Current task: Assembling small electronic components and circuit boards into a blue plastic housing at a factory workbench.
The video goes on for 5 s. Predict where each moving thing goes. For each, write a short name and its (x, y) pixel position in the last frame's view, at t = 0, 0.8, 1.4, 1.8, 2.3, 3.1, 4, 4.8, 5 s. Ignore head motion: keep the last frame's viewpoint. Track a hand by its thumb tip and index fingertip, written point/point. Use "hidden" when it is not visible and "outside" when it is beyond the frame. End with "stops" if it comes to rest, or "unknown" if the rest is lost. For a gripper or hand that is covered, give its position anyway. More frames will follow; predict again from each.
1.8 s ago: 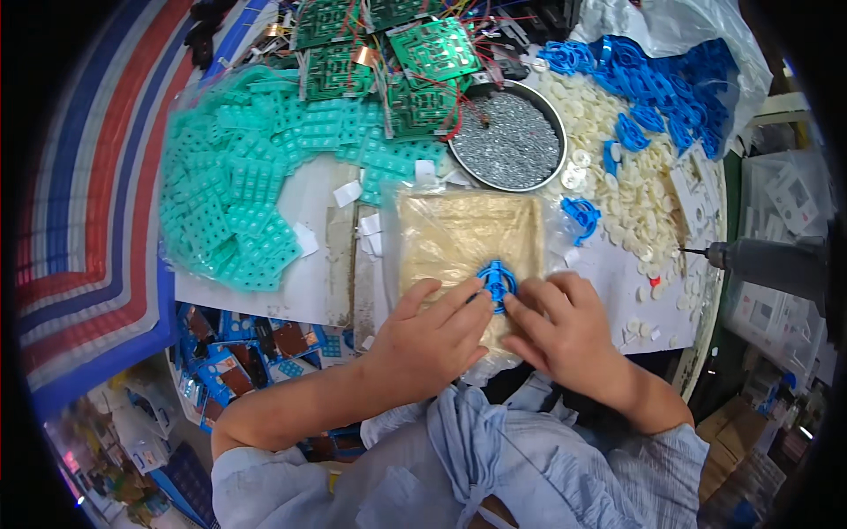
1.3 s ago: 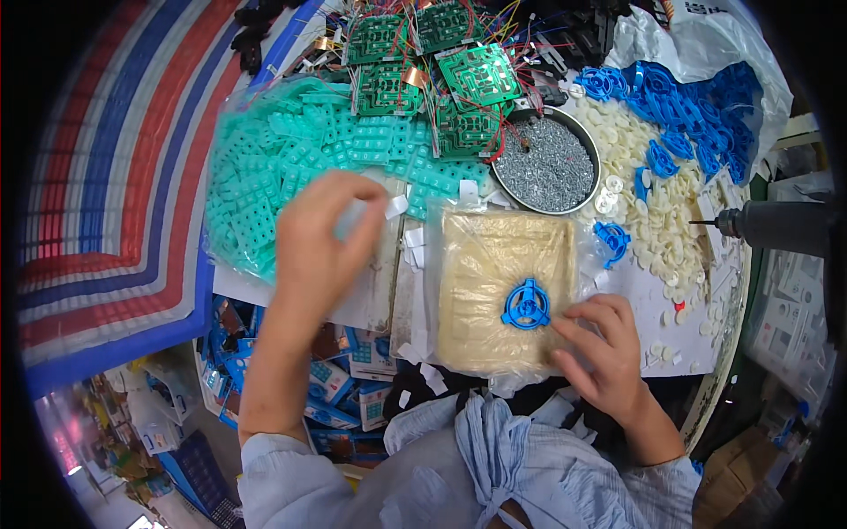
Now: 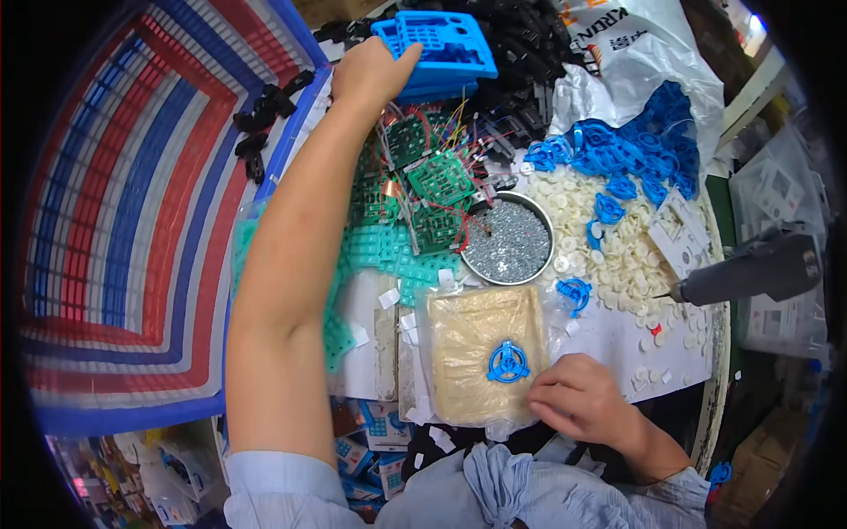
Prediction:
blue plastic housing panel: (434, 45) (495, 305) (422, 347) (453, 346) (471, 337) (506, 344) (495, 344) (488, 349) (487, 350)
white printed faceplate: hidden hidden hidden hidden (757, 345) (482, 355) (480, 372) (471, 378) (467, 375)
left hand: (413, 56)/(380, 67) (454, 359)/(437, 312) (391, 356)/(395, 339) (415, 345)/(418, 326) (438, 352)/(436, 325) (450, 366)/(421, 319) (443, 375)/(412, 325) (434, 376)/(405, 329) (430, 374)/(400, 327)
right hand: (537, 405)/(538, 396) (553, 397)/(565, 312) unknown

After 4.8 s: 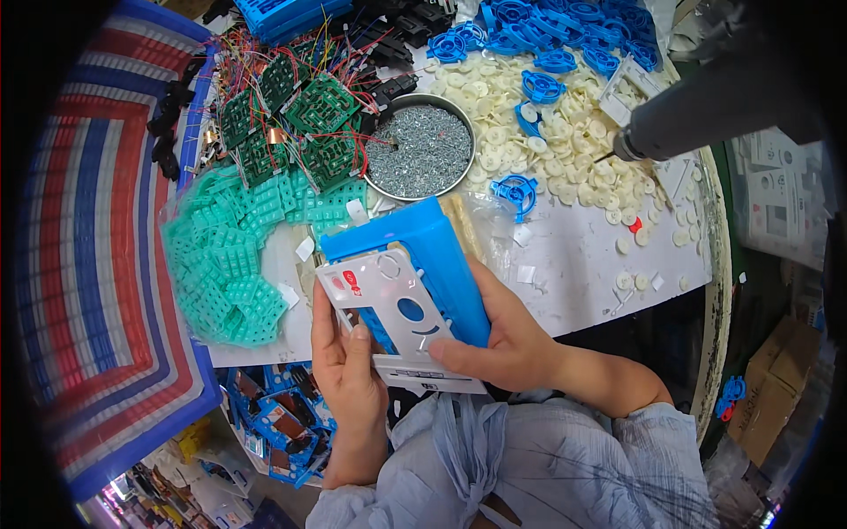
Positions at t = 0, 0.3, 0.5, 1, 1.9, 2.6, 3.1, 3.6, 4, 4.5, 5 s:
blue plastic housing panel: (410, 282) (410, 283) (416, 279) (413, 283) (379, 278) (348, 279) (385, 284) (397, 298) (407, 274) (400, 314) (466, 326)
white printed faceplate: (397, 320) (392, 317) (395, 321) (388, 322) (376, 301) (347, 304) (386, 311) (403, 322) (406, 295) (393, 314) (465, 312)
right hand: (432, 352)/(417, 267) (428, 352)/(420, 269) (429, 346)/(421, 261) (427, 350)/(424, 267) (424, 302)/(429, 237) (441, 331)/(422, 287) (443, 279)/(438, 257) (441, 248)/(428, 230) (445, 243)/(446, 219) (488, 375)/(451, 320) (519, 274)/(496, 247)

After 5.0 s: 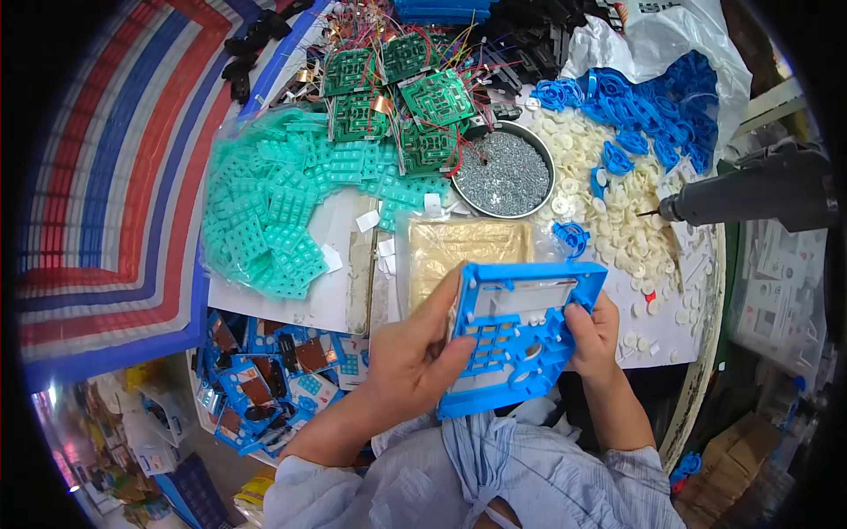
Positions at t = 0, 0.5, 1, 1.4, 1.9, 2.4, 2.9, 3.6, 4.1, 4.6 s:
blue plastic housing panel: (516, 336) (473, 295) stops
white printed faceplate: (516, 324) (468, 291) (468, 290) (469, 286) hidden hidden hidden hidden hidden hidden
small white plastic disc: hidden hidden hidden hidden hidden (496, 334) (494, 312) stops
left hand: (463, 337)/(449, 264) (417, 292)/(405, 243) (421, 295)/(409, 248) (466, 342)/(489, 313) (474, 335)/(496, 307) (498, 347)/(488, 349) (467, 341)/(476, 319) (466, 343)/(484, 320) stops
right hand: (564, 305)/(550, 278) (512, 271)/(521, 229) (513, 268)/(517, 248) (512, 272)/(514, 249) (567, 208)/(571, 203) (512, 342)/(514, 325) (504, 313)/(519, 316) (506, 306)/(519, 301) (776, 287)/(776, 274) unknown

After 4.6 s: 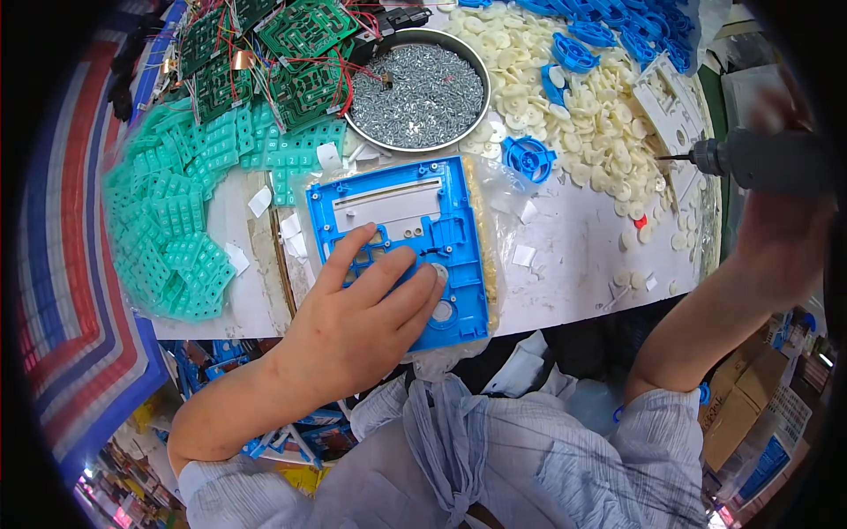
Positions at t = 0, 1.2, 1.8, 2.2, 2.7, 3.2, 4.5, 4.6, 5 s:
gray electric screwdriver: hidden (775, 343) outside (641, 381) (592, 389) (799, 161) hidden hidden hidden
left hand: (405, 319)/(433, 291) (455, 276)/(457, 260) (455, 323)/(441, 293) (437, 335)/(432, 292) (438, 322)/(435, 299) (294, 303)/(283, 281) (384, 322)/(370, 335) (383, 326)/(368, 336) (242, 156)/(221, 148)

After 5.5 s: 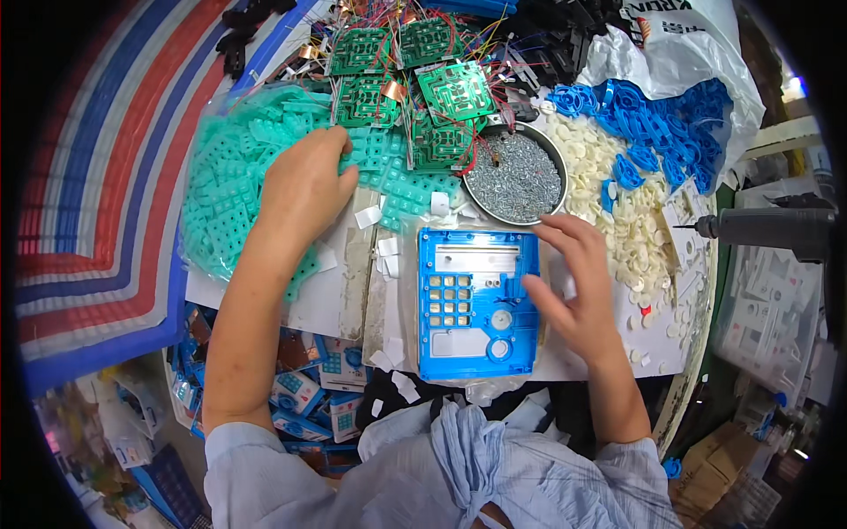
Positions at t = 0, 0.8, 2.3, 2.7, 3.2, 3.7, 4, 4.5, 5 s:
green rubber keypad: hidden (452, 342) (441, 298) (443, 298) (447, 296) (457, 299) (449, 307) stops
green and brown wired circuit board: (427, 42) (427, 42) (427, 42) (427, 42) (427, 42) (427, 42) (427, 45) (428, 19) (400, 17)
left hand: (348, 168)/(339, 146) (416, 334)/(424, 326) (418, 349)/(439, 324) (409, 363)/(439, 319) (432, 401)/(471, 314) (449, 390)/(472, 308) (433, 371)/(442, 304) (414, 328)/(420, 280) (405, 283)/(420, 265)
right hand: (529, 281)/(540, 232) (481, 360)/(477, 349) (465, 378)/(456, 307) (469, 393)/(458, 310) (520, 372)/(526, 319) (491, 134)/(487, 111) (434, 66)/(436, 31) outside outside

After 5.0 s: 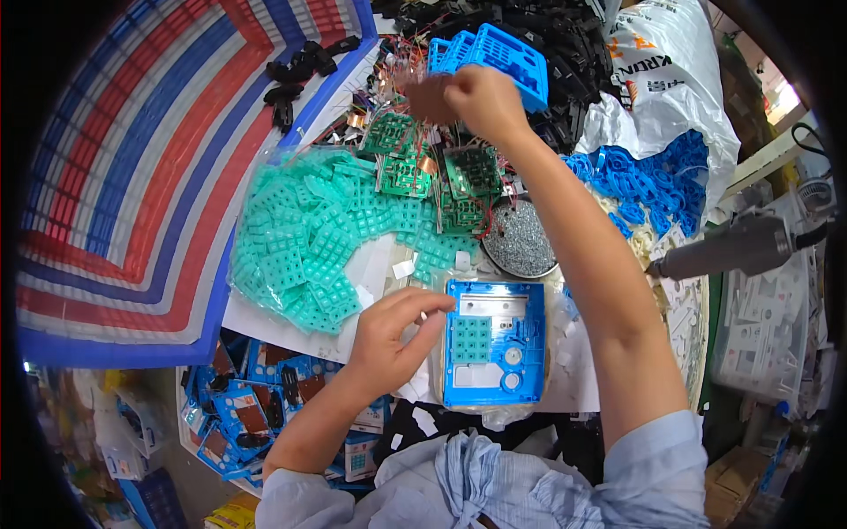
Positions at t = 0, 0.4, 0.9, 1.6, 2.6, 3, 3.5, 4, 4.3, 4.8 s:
green and brown wired circuit board: (430, 99) (438, 111) (390, 160) (402, 327) (392, 340) (398, 353) (443, 403) (504, 433) (491, 356) (479, 340)
left hand: (435, 320)/(447, 306) (420, 294)/(436, 290) (392, 247)/(364, 202) (400, 340)/(416, 323) (386, 350)/(402, 327) (400, 363)/(411, 328) (437, 415)/(449, 407) (474, 457)/(468, 445) (458, 439)/(459, 380) (462, 454)/(468, 389)
right hand: (450, 72)/(456, 69) (449, 85)/(454, 89) (427, 166)/(432, 167) (496, 286)/(484, 276) (478, 341)/(467, 343) (459, 330)/(445, 320) (597, 450)/(587, 443) (502, 455)/(486, 422) (499, 358)/(485, 338) (483, 334)/(478, 309)

